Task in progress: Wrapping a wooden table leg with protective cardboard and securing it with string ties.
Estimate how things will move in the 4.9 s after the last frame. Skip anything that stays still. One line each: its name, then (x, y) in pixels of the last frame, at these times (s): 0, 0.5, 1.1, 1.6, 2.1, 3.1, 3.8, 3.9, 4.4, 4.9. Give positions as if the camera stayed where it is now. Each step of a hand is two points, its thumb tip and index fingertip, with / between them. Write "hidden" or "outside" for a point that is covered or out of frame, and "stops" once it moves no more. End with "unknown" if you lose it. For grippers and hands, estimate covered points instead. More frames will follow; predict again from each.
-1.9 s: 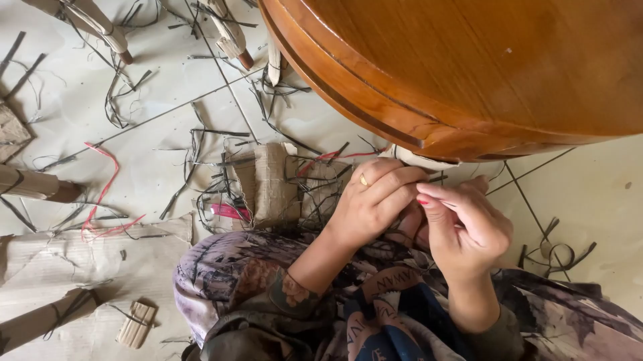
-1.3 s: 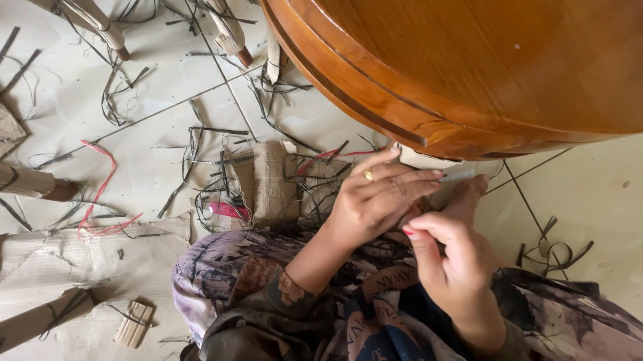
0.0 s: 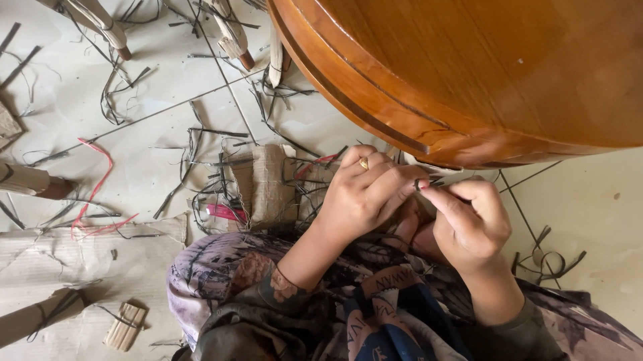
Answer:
dark grey plastic string: (422, 185) (414, 185) (400, 185) (415, 186) (407, 185) (401, 173) (405, 176) stops
left hand: (421, 182)/(417, 175) (389, 181)/(382, 173) (380, 167)/(383, 173) (397, 171)/(401, 168) (404, 183)/(410, 171) (388, 178)/(387, 159) (396, 186)/(373, 154) (404, 188)/(376, 151) (393, 180)/(368, 160) (314, 187)/(318, 173)
right hand: (442, 180)/(417, 185) (440, 189)/(427, 195) (416, 207)/(412, 207) (432, 205)/(435, 210) (407, 198)/(429, 185) (414, 169)/(405, 177) (414, 178)/(409, 185) (414, 179)/(410, 185) (429, 181)/(423, 189) (390, 232)/(391, 224)

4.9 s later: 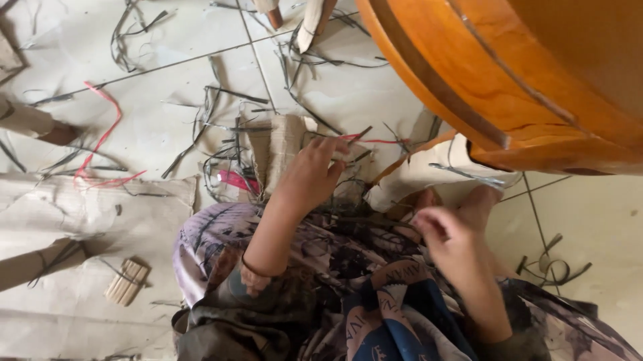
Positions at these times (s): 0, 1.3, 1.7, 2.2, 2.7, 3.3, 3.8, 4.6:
dark grey plastic string: (387, 221) (365, 208) (410, 213) (471, 175) (372, 133) (442, 201) (433, 205) (439, 203)
left hand: (340, 165)/(345, 151) (360, 208)/(365, 209) (372, 181)/(379, 169) (396, 142)/(416, 141) (412, 136)/(421, 132) (436, 192)/(437, 187) (443, 202)/(446, 194) (441, 203)/(440, 207)
right hand: (414, 223)/(416, 214) (367, 217)/(372, 197) (470, 248)/(477, 269) (482, 178)/(478, 176) (466, 175)/(472, 185) (443, 217)/(438, 214) (434, 210)/(435, 205) (439, 185)/(440, 196)

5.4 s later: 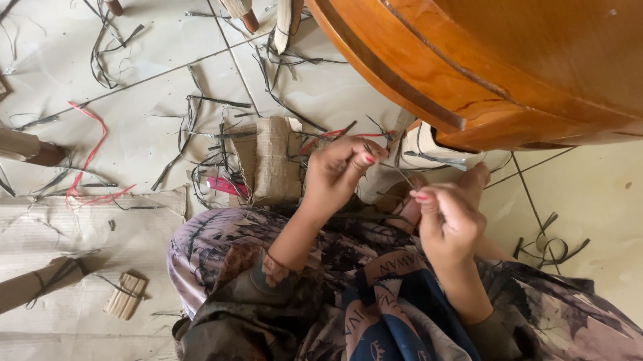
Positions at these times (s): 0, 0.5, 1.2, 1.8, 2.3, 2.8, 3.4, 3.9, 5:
left hand: (373, 154)/(377, 163) (380, 121)/(390, 131) (397, 152)/(398, 152) (401, 161)/(401, 158) (397, 165)/(404, 167) (399, 168)/(405, 167) (399, 162)/(397, 157) (399, 172)/(386, 148) (396, 178)/(387, 163)
right hand: (422, 187)/(415, 197) (429, 194)/(422, 203) (431, 187)/(427, 187) (427, 197)/(424, 194) (391, 189)/(389, 182) (399, 173)/(408, 163) (406, 164)/(402, 170) (411, 167)/(407, 166) (406, 168)/(410, 178)

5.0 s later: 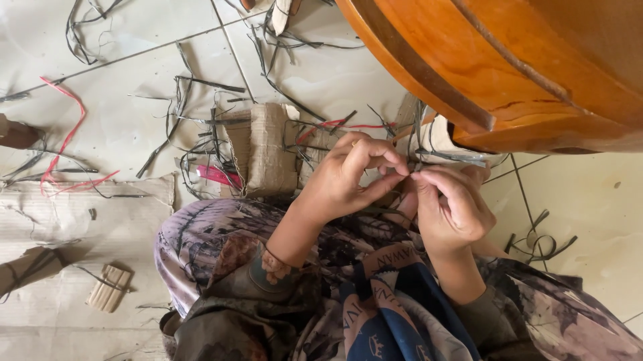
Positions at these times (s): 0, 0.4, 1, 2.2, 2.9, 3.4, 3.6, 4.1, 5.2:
left hand: (404, 174)/(398, 158) (404, 174)/(393, 164) (406, 176)/(390, 169) (406, 174)/(390, 175) (404, 166)/(380, 138) (407, 176)/(382, 134) (405, 177)/(381, 141) (392, 145)/(375, 133) (287, 160)/(295, 149)
right hand: (414, 163)/(419, 174) (414, 163)/(413, 172) (418, 163)/(413, 173) (420, 163)/(416, 172) (412, 169)/(414, 174) (412, 167)/(412, 182) (412, 167)/(411, 180) (426, 178)/(427, 180) (316, 183)/(322, 175)

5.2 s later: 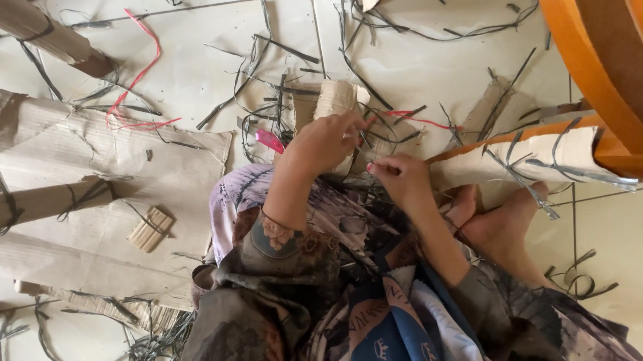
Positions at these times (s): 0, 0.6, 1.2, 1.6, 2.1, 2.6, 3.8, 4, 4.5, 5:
dark grey plastic string: (366, 148) (410, 175) (450, 218) (460, 212) (576, 190) (464, 157) (446, 144) (441, 150) (478, 186) (477, 188)
left hand: (353, 142)/(361, 133) (402, 145)/(393, 163) (452, 183)/(428, 190) (468, 206)/(457, 208) (443, 161)/(442, 155) (480, 134)/(491, 135) (434, 143)/(443, 136) (420, 154)/(424, 154) (473, 190)/(489, 195) (470, 184)/(484, 193)
right hand: (370, 171)/(375, 164) (428, 198)/(430, 205) (472, 260)/(482, 247) (469, 220)/(462, 219) (574, 208)/(571, 213) (491, 182)/(484, 189) (491, 176)/(491, 181) (495, 181)/(496, 183) (465, 205)/(468, 202) (475, 197)/(478, 198)

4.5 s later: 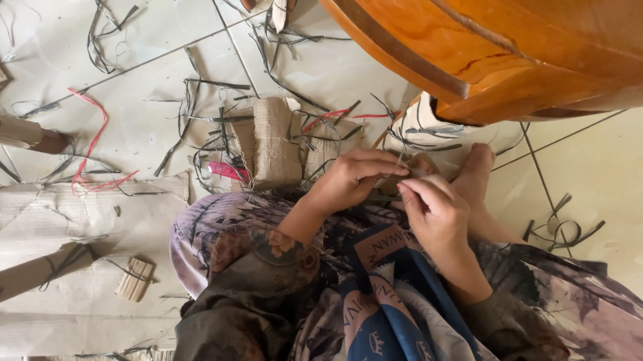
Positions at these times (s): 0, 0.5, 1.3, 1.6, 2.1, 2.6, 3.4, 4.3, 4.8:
dark grey plastic string: (401, 163) (399, 166) (399, 169) (392, 165) (397, 160) (391, 165) (385, 157) (385, 149) (384, 152)
left hand: (392, 169)/(406, 170) (393, 163)/(407, 168) (390, 165)/(392, 167) (382, 156)/(382, 161) (371, 117)/(371, 124) (381, 146)/(383, 147) (389, 149)/(389, 149) (378, 148)/(383, 152) (378, 152)/(376, 152)
right hand: (399, 184)/(400, 181) (398, 175)/(401, 175) (405, 170)/(403, 171) (396, 171)/(399, 166) (410, 174)/(412, 174) (393, 179)/(393, 176) (400, 164)/(395, 157) (392, 155)/(392, 150) (393, 158)/(408, 152)

